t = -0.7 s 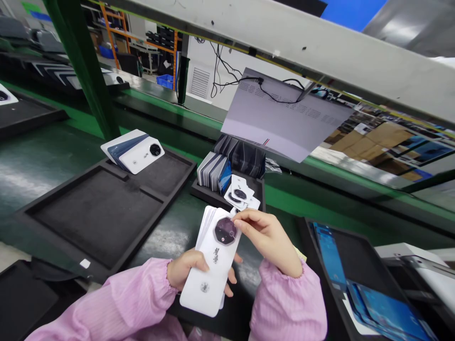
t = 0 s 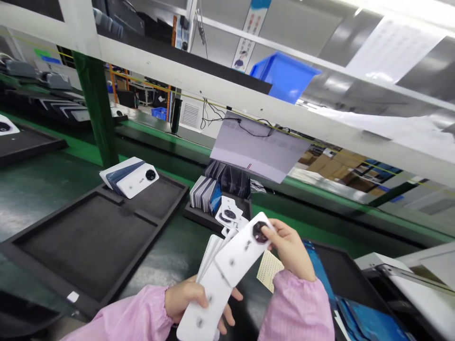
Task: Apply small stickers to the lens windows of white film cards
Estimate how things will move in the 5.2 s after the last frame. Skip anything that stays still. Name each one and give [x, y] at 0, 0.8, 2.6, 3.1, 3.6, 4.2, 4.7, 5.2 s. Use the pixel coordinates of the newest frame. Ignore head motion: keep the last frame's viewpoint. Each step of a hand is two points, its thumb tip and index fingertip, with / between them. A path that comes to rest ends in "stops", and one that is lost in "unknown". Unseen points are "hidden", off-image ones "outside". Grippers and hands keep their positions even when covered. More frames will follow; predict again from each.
white phone back card: [243, 249] [254, 209] [238, 209] stops
white phone back card: [204, 308] [205, 273] [215, 277] [215, 276] [215, 277] [216, 282] [216, 284] [287, 259]
left hand: [205, 304]/[238, 294] [196, 287]/[228, 271] [205, 297]/[238, 286] [203, 303]/[238, 282] [203, 305]/[238, 287] [205, 309]/[241, 291] [206, 311]/[240, 292] [193, 283]/[224, 261]
right hand: [259, 226]/[256, 223] [261, 210]/[253, 213] unknown

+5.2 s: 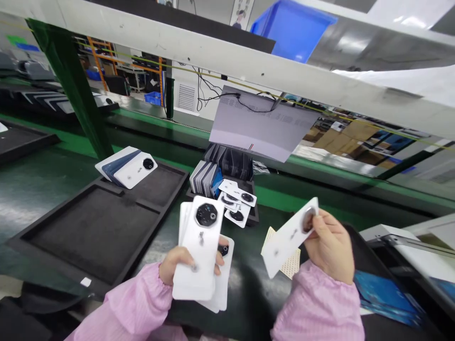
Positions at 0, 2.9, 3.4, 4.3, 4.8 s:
white phone back card: [198, 248] [214, 264] [215, 266] [214, 266] [229, 275]
left hand: [194, 267]/[224, 244] [203, 285]/[241, 268] [206, 288]/[242, 269] [208, 287]/[240, 268] [189, 276]/[226, 262]

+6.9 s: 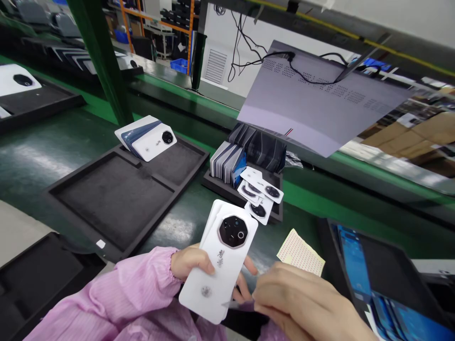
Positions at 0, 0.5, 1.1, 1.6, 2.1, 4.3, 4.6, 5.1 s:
white phone back card: [219, 263] [221, 265] [221, 266] [224, 263] [258, 270] hidden hidden hidden
white phone back card: hidden hidden hidden hidden [206, 254] [220, 262] stops
left hand: [213, 273]/[256, 271] [213, 278]/[257, 276] [215, 282]/[258, 278] [222, 281]/[257, 272] [201, 261]/[243, 263] [224, 268]/[257, 278] [224, 272]/[257, 281] [225, 276]/[258, 281]

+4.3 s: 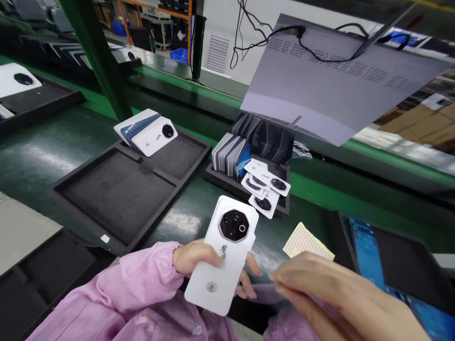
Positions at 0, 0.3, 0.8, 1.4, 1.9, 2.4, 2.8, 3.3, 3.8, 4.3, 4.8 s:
white phone back card: [222, 257] [223, 257] [223, 257] [223, 255] [297, 223] [233, 279] [214, 310] hidden hidden hidden hidden
white phone back card: hidden hidden hidden hidden [219, 264] [211, 259] [216, 262] [221, 259] [220, 260] [223, 263] [224, 264]
left hand: [224, 264]/[259, 274] [223, 269]/[260, 277] [225, 272]/[260, 277] [226, 271]/[261, 276] [225, 279]/[262, 282] [207, 269]/[250, 280] [218, 290]/[251, 285] [221, 271]/[248, 284] [217, 274]/[256, 277] [219, 273]/[254, 274] [221, 277]/[259, 283]
right hand: [287, 289]/[275, 290] [285, 238]/[282, 235] [265, 229]/[257, 229] [246, 234]/[243, 212] [337, 218]/[347, 203] [242, 231]/[239, 227] [244, 226]/[244, 226] [250, 264]/[247, 280] unknown

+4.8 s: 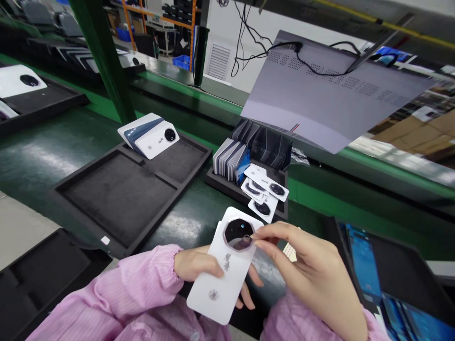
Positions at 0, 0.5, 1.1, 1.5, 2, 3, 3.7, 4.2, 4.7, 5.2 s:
white phone back card: [225, 266] [225, 265] [226, 261] [226, 265] [237, 247] [241, 282] [228, 268] [211, 239] [154, 168] [146, 136]
left hand: [223, 279]/[260, 286] [223, 281]/[260, 283] [226, 272]/[255, 282] [226, 277]/[256, 285] [228, 252]/[236, 229] [210, 301]/[222, 252] [208, 261]/[208, 241] [194, 274]/[193, 214] [164, 172]/[162, 158] [162, 135]/[157, 128]
right hand: [265, 239]/[257, 240] [254, 230]/[249, 229] [263, 240]/[257, 241] [259, 233]/[253, 233] [255, 230]/[252, 228] [254, 271]/[254, 255] [236, 279]/[243, 264] [215, 250]/[216, 241] [167, 226]/[157, 225] [160, 235]/[165, 232]

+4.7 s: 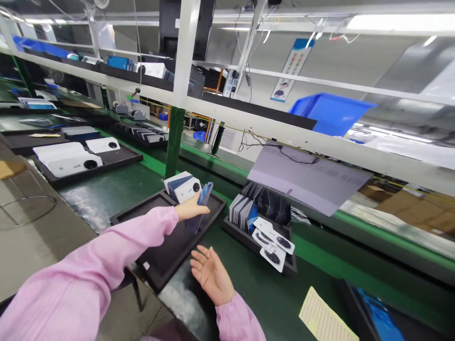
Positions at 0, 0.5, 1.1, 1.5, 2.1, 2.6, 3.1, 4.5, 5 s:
white phone back card: [274, 236] [274, 236] [274, 236] [274, 236] [274, 236] [274, 236] [274, 236] [275, 223] [281, 267]
white phone back card: [201, 207] [191, 185] [189, 189] [188, 191] hidden hidden hidden hidden hidden
stack of white and blue cards: [182, 186] [182, 186] [182, 186] [182, 186] [185, 193] [184, 188] [183, 182] [192, 182] [192, 182]
small pile of white cards: [269, 251] [269, 251] [269, 251] [269, 251] [269, 251] [269, 251] [269, 251] [272, 244] [280, 264]
left hand: [209, 209]/[206, 201] [201, 186]/[198, 181] [201, 189]/[198, 183] [202, 190]/[198, 184] [169, 184]/[167, 180] [175, 185]/[172, 180] [181, 193]/[168, 172] [288, 223]/[286, 217] [278, 263]/[275, 245]
right hand: [210, 247]/[200, 248] [202, 256]/[202, 258] [200, 261]/[201, 262] [197, 266]/[197, 268] [182, 199]/[188, 195] [175, 201]/[193, 189] [175, 202]/[192, 188] [280, 217]/[281, 216] [275, 268]/[285, 262]

